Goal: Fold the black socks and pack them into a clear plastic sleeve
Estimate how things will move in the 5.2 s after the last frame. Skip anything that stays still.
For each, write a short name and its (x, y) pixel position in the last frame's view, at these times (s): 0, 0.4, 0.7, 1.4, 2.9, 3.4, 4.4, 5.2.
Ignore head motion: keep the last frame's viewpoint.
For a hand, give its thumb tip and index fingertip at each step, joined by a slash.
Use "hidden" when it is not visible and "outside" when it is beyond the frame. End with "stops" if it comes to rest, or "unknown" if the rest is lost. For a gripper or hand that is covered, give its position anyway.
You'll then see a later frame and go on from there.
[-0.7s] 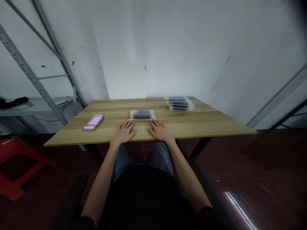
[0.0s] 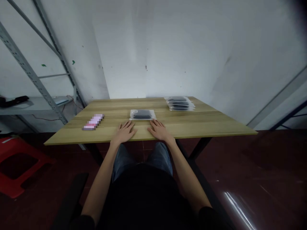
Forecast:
clear plastic sleeve: (142, 114) (142, 114) (142, 114) (142, 114) (142, 113) (147, 100) (176, 98) (179, 98)
pair of black socks: (142, 114) (142, 114) (142, 114) (142, 114) (142, 113) (147, 100) (176, 98) (179, 97)

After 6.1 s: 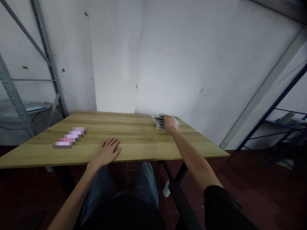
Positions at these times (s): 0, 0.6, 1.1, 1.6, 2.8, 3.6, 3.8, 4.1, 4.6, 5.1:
clear plastic sleeve: (164, 119) (129, 136) (128, 137) (129, 138) (129, 136) (131, 134) (141, 132) (142, 133) (140, 135) (142, 138)
pair of black socks: (163, 119) (129, 137) (128, 137) (129, 137) (127, 138) (126, 145) (120, 142) (114, 138) stops
left hand: (120, 148)/(119, 141) (120, 147)/(119, 136) (115, 145)/(118, 142) (113, 147)/(117, 142) (122, 140)/(126, 134) (120, 146)/(127, 143) (114, 145)/(120, 143) (111, 143)/(116, 139) (142, 144)/(144, 140) (141, 144)/(141, 145)
right hand: (166, 120)/(163, 116) (127, 141)/(123, 135) (118, 145)/(116, 143) (115, 146)/(115, 145) (136, 140)/(135, 140) (140, 144)/(140, 142) (147, 140)/(147, 139) (150, 141)/(150, 140) (144, 144)/(143, 142) (152, 147)/(152, 149)

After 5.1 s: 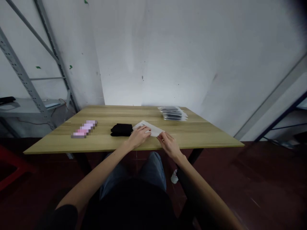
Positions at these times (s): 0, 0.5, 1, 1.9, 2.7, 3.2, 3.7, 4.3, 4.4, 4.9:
clear plastic sleeve: (149, 128) (181, 130) (185, 131) stops
pair of black socks: (122, 130) (123, 129) (132, 130) (133, 128) (135, 125) (132, 125) (134, 125) (133, 131) stops
left hand: (148, 134)/(149, 135) (128, 134)/(130, 126) (133, 135)/(131, 132) unknown
right hand: (159, 137)/(159, 139) (199, 136)/(195, 135) (180, 133)/(175, 131) (140, 125)/(137, 124) (152, 120)/(147, 119) (148, 128)/(145, 124) (152, 126)/(150, 124) (158, 130)/(156, 130) (156, 129)/(154, 127) (154, 119)/(154, 120)

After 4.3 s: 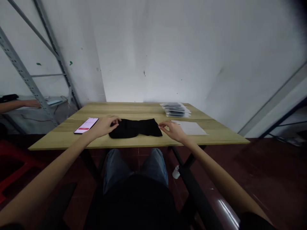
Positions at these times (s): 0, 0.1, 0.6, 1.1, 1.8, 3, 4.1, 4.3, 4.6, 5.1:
white tissue paper insert: hidden hidden hidden hidden hidden (134, 116) (138, 122) (140, 121) (140, 121) (145, 121)
left hand: (118, 124)/(121, 122) (126, 126)/(128, 123) (127, 115)/(128, 114) (135, 123)/(135, 118) (131, 127)/(129, 121) (130, 125)/(130, 116) (130, 122)/(131, 119) (136, 126)/(137, 122) (136, 121)/(139, 119) (135, 125)/(139, 121)
right hand: (161, 127)/(158, 127) (159, 126)/(156, 124) (157, 116)/(156, 117) (143, 127)/(145, 122) (148, 123)/(150, 118) (136, 119)/(135, 118) (153, 121)/(153, 122) (150, 123)/(151, 123) (149, 123)/(149, 123) (146, 127)/(145, 123)

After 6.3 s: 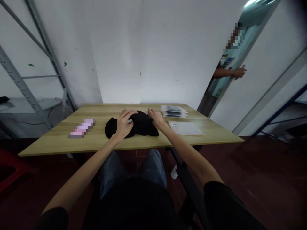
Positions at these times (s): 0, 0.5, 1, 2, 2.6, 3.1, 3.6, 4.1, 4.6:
pair of black socks: (134, 125) (132, 122) (132, 129) (131, 130) (132, 128) (131, 128) (130, 128) (127, 130) (131, 126)
white tissue paper insert: hidden (150, 93) (141, 120) (142, 122) (158, 114) (184, 127) stops
left hand: (131, 118)/(138, 113) (127, 110)/(130, 105) (129, 128)/(132, 122) (129, 120)/(129, 121) (134, 123)/(139, 118) (130, 131)/(136, 127) (137, 117)/(138, 114) (137, 117)/(136, 116) (122, 117)/(122, 114)
right hand: (151, 115)/(148, 113) (157, 103)/(157, 104) (150, 126)/(149, 124) (163, 121)/(162, 120) (171, 118)/(161, 109) (177, 133)/(177, 127) (145, 124)/(143, 124) (135, 117)/(135, 119) (142, 118)/(142, 117)

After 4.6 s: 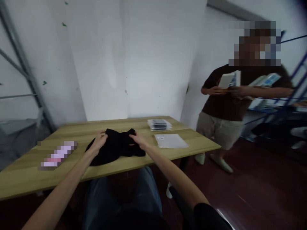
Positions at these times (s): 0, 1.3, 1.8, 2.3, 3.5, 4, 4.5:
left hand: (107, 137)/(107, 133) (114, 148)/(109, 143) (88, 142)/(78, 138) (87, 144)/(87, 140) (98, 161)/(99, 160) (97, 152)/(98, 151) (104, 138)/(106, 137)
right hand: (128, 136)/(128, 134) (133, 141)/(135, 136) (134, 141)/(135, 137) (136, 139)/(135, 135) (140, 154)/(136, 155) (139, 150)/(136, 149) (138, 135)/(136, 135)

